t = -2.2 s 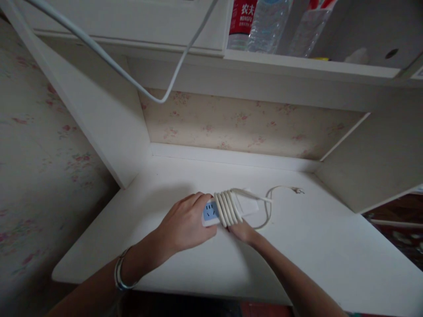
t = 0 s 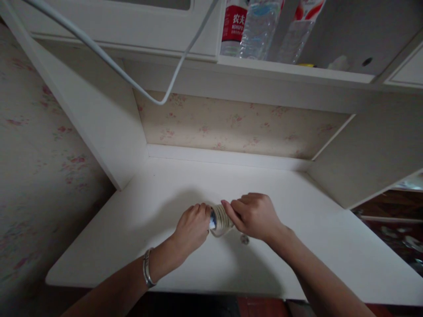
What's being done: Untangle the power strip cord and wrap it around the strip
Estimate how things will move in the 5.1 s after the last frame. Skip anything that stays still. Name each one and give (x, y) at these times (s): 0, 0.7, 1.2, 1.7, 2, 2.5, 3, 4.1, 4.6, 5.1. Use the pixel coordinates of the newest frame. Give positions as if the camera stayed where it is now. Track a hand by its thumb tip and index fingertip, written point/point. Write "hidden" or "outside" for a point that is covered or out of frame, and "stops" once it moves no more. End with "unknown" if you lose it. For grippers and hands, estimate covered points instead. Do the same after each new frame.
white power strip with cord: (221, 218) (235, 244) (242, 243) (221, 203) (207, 194) (230, 248) (222, 209) (230, 216) (228, 226) (226, 221)
left hand: (203, 222)/(210, 216) (206, 254)/(212, 238) (211, 254)/(218, 228) (196, 217)/(200, 198) (189, 204)/(194, 198) (210, 251)/(216, 238) (201, 221)/(206, 203) (213, 227)/(215, 223) (214, 240)/(215, 231) (211, 232)/(214, 229)
right hand: (224, 206)/(235, 215) (220, 189)/(227, 203) (234, 177)/(237, 193) (214, 214)/(218, 224) (211, 228)/(220, 235) (210, 191)/(221, 196) unknown

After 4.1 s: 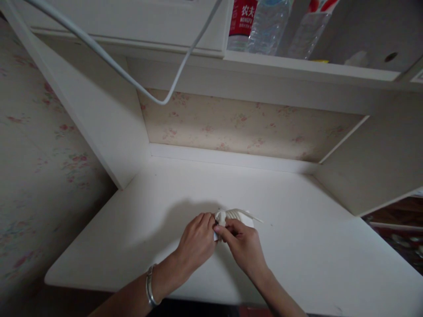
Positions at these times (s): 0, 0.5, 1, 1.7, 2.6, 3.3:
white power strip with cord: (233, 221) (230, 232) (228, 226) (231, 225) (233, 225) (235, 221)
left hand: (214, 232)/(217, 228) (216, 246)/(217, 237) (212, 237)/(216, 234) (226, 246)/(222, 230) (222, 229)/(222, 222) (228, 224)/(233, 230)
right hand: (218, 226)/(221, 230) (223, 241)/(219, 234) (221, 245)/(220, 227) (230, 241)/(229, 226) (230, 249)/(229, 231) (238, 236)/(241, 224)

